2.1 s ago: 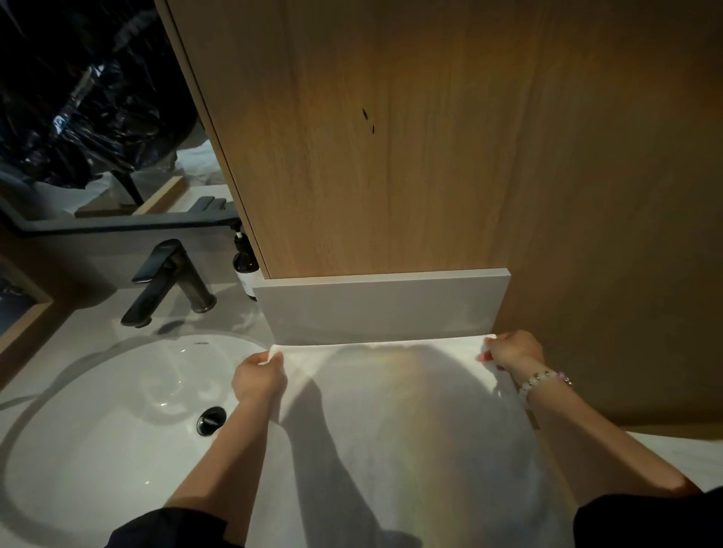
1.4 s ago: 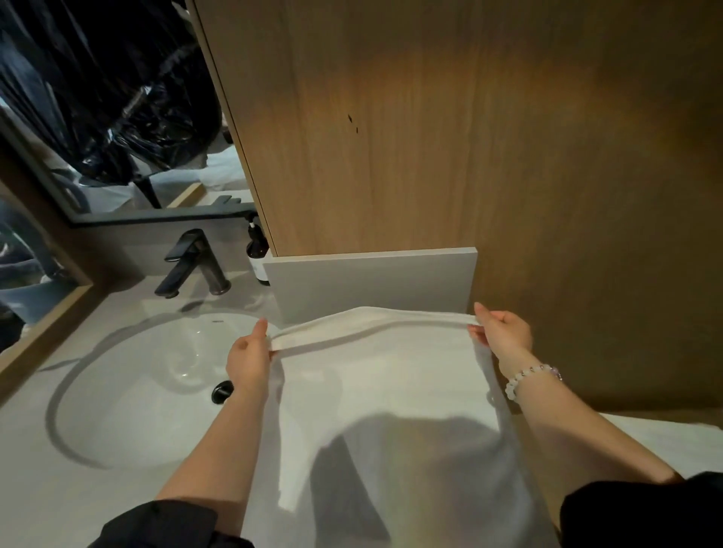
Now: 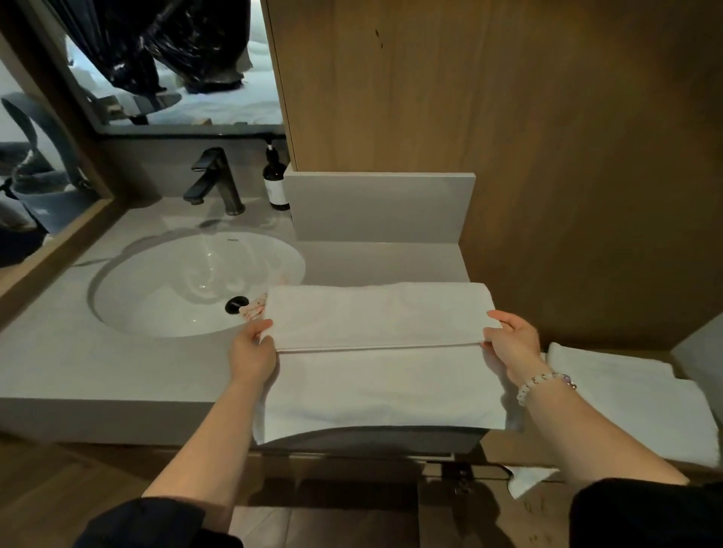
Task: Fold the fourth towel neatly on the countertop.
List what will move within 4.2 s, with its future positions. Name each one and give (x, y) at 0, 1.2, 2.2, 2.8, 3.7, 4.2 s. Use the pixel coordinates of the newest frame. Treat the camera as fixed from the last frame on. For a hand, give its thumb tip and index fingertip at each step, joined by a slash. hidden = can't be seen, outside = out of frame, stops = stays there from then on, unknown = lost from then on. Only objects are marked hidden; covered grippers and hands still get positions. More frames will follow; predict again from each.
white hand towel: (382, 356) (384, 359) (382, 356) (389, 356) (384, 348) (381, 316)
left hand: (263, 341)/(268, 325) (283, 329)/(274, 303) (375, 322)/(359, 293) (349, 322)/(296, 295) (358, 349)/(336, 316) (357, 319)/(338, 293)
right hand: (487, 332)/(489, 312) (474, 330)/(476, 304) (391, 320)/(402, 288) (425, 318)/(452, 284) (404, 338)/(409, 330) (398, 314)/(403, 288)

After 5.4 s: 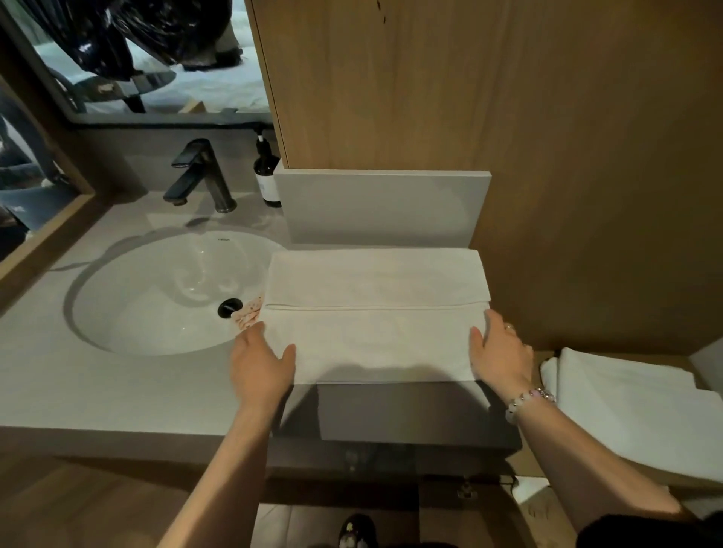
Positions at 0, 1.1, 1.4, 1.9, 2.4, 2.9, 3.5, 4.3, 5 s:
white hand towel: (378, 316) (378, 289) (377, 284) stops
left hand: (289, 345)/(258, 324) (255, 310)/(260, 324) (260, 290)/(267, 301) (260, 265)/(264, 284) (265, 259)/(264, 275) (266, 266)/(265, 281) (359, 265)/(350, 244) (283, 276)/(245, 281) (332, 299)/(331, 296)
right hand: (473, 325)/(488, 309) (500, 299)/(493, 287) (494, 281)/(492, 281) (485, 259)/(481, 272) (480, 254)/(479, 272) (476, 256)/(478, 273) (378, 258)/(382, 256) (410, 261)/(409, 238) (353, 266)/(360, 248)

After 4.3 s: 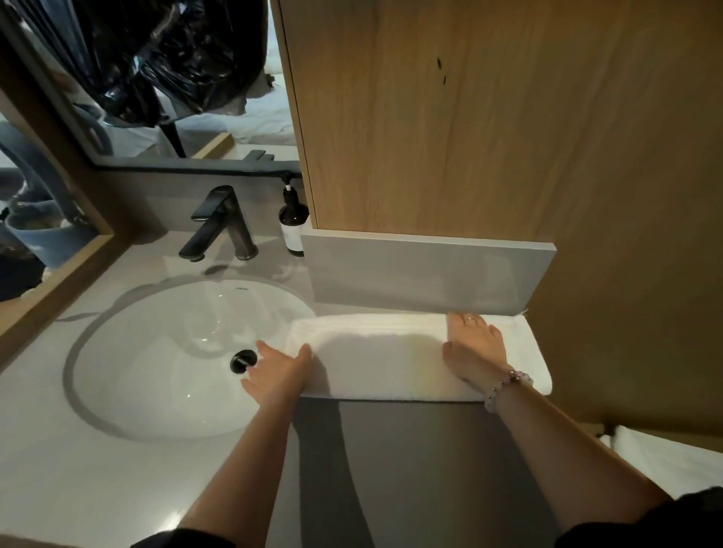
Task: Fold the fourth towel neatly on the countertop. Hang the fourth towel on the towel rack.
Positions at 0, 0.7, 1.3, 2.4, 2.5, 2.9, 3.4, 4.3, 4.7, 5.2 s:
white hand towel: (407, 357) (408, 360) (456, 326) hidden hidden hidden hidden hidden hidden hidden
left hand: (304, 346)/(262, 346) (360, 385)/(358, 378) (366, 255)/(382, 258) unknown
right hand: (452, 338)/(451, 308) (385, 339)/(392, 314) (459, 278)/(462, 268) unknown

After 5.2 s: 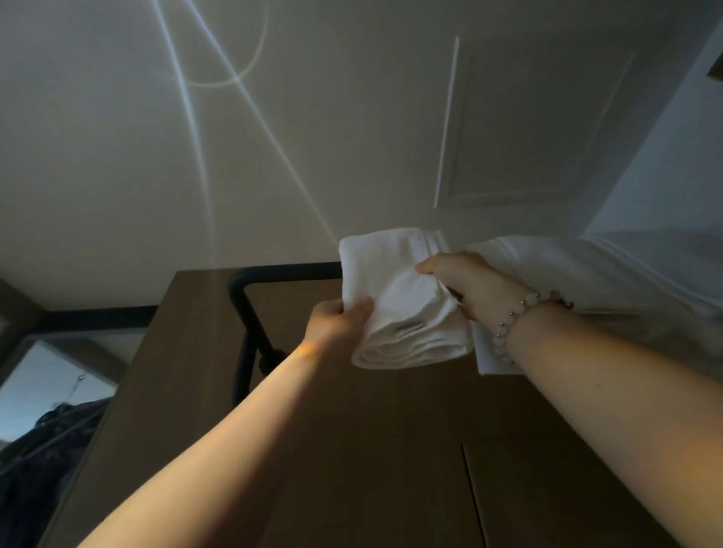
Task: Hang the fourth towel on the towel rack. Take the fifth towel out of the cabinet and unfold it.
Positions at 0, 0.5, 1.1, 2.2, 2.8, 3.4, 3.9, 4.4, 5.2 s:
white hand towel: (398, 299) (408, 301) (405, 303) (437, 307) (435, 306) (434, 309) hidden hidden hidden
left hand: (368, 298)/(369, 310) (393, 270)/(379, 284) (383, 295)/(375, 315) (417, 302)/(416, 326) (410, 309)/(411, 325) (409, 440)/(394, 414) outside unknown
right hand: (414, 271)/(421, 272) (430, 283)/(430, 293) (437, 293)/(427, 306) (468, 320)/(459, 326) (471, 323)/(467, 326) (492, 447)/(495, 420) outside unknown

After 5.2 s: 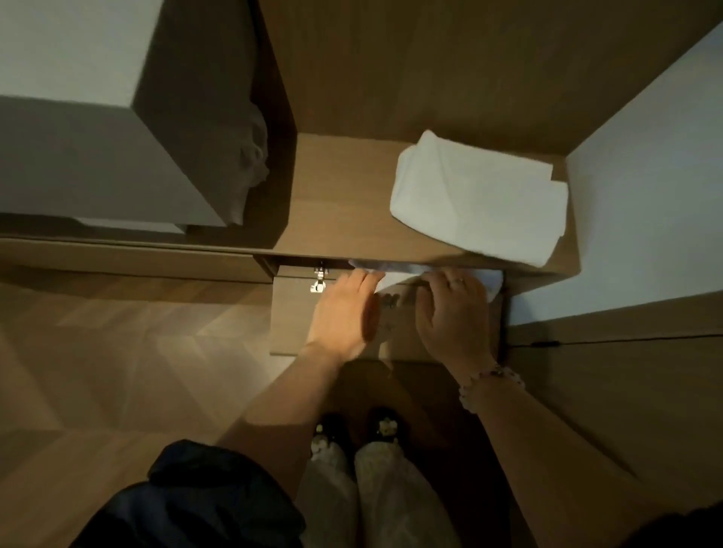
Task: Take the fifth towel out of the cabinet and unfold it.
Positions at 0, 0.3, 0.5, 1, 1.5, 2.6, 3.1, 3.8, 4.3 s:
white hand towel: (392, 273) (392, 273) (392, 273) (392, 273) (390, 274) (380, 303) (373, 301) (369, 323) (374, 339)
left hand: (381, 290)/(382, 269) (378, 329)/(378, 320) (372, 328)/(371, 319) (358, 309)/(359, 297) (371, 294)/(370, 274) (356, 315)/(358, 311) (341, 281)/(357, 287) (353, 329)/(366, 323) (371, 293)/(370, 295)
right hand: (420, 284)/(422, 278) (402, 310)/(405, 305) (397, 316)/(399, 309) (394, 311)/(396, 304) (398, 308)/(401, 302) (384, 307)/(386, 287) (360, 307)/(356, 303) (369, 299)/(399, 283) (388, 304)/(380, 290)

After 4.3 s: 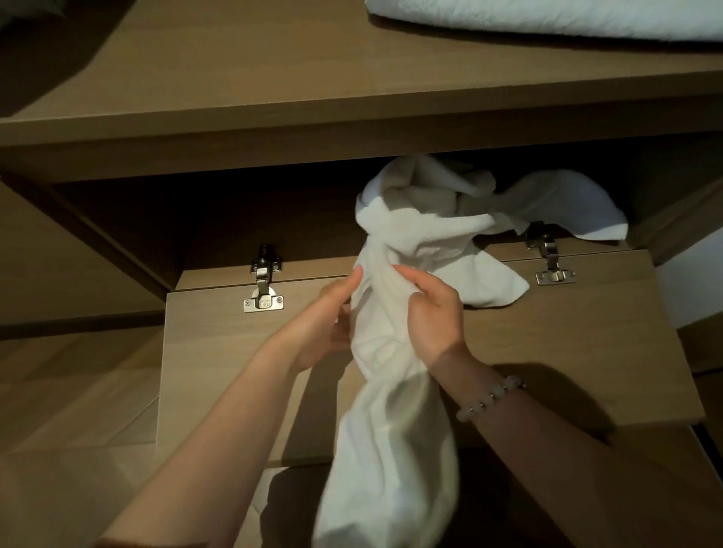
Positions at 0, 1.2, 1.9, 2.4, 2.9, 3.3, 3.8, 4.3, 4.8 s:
white hand towel: (393, 384) (299, 366) (256, 355) (242, 314) (197, 133) hidden hidden hidden hidden
crumpled white towel: (469, 206) (432, 213) (422, 217) (431, 208) (431, 208) hidden hidden hidden hidden
left hand: (365, 268)/(369, 287) (252, 293)/(264, 284) (221, 306)/(235, 274) (228, 204)/(246, 202) (197, 168)/(233, 171) unknown
right hand: (412, 296)/(388, 264) (407, 256)/(420, 264) (372, 266)/(399, 229) (249, 265)/(277, 224) (282, 118)/(305, 139) unknown

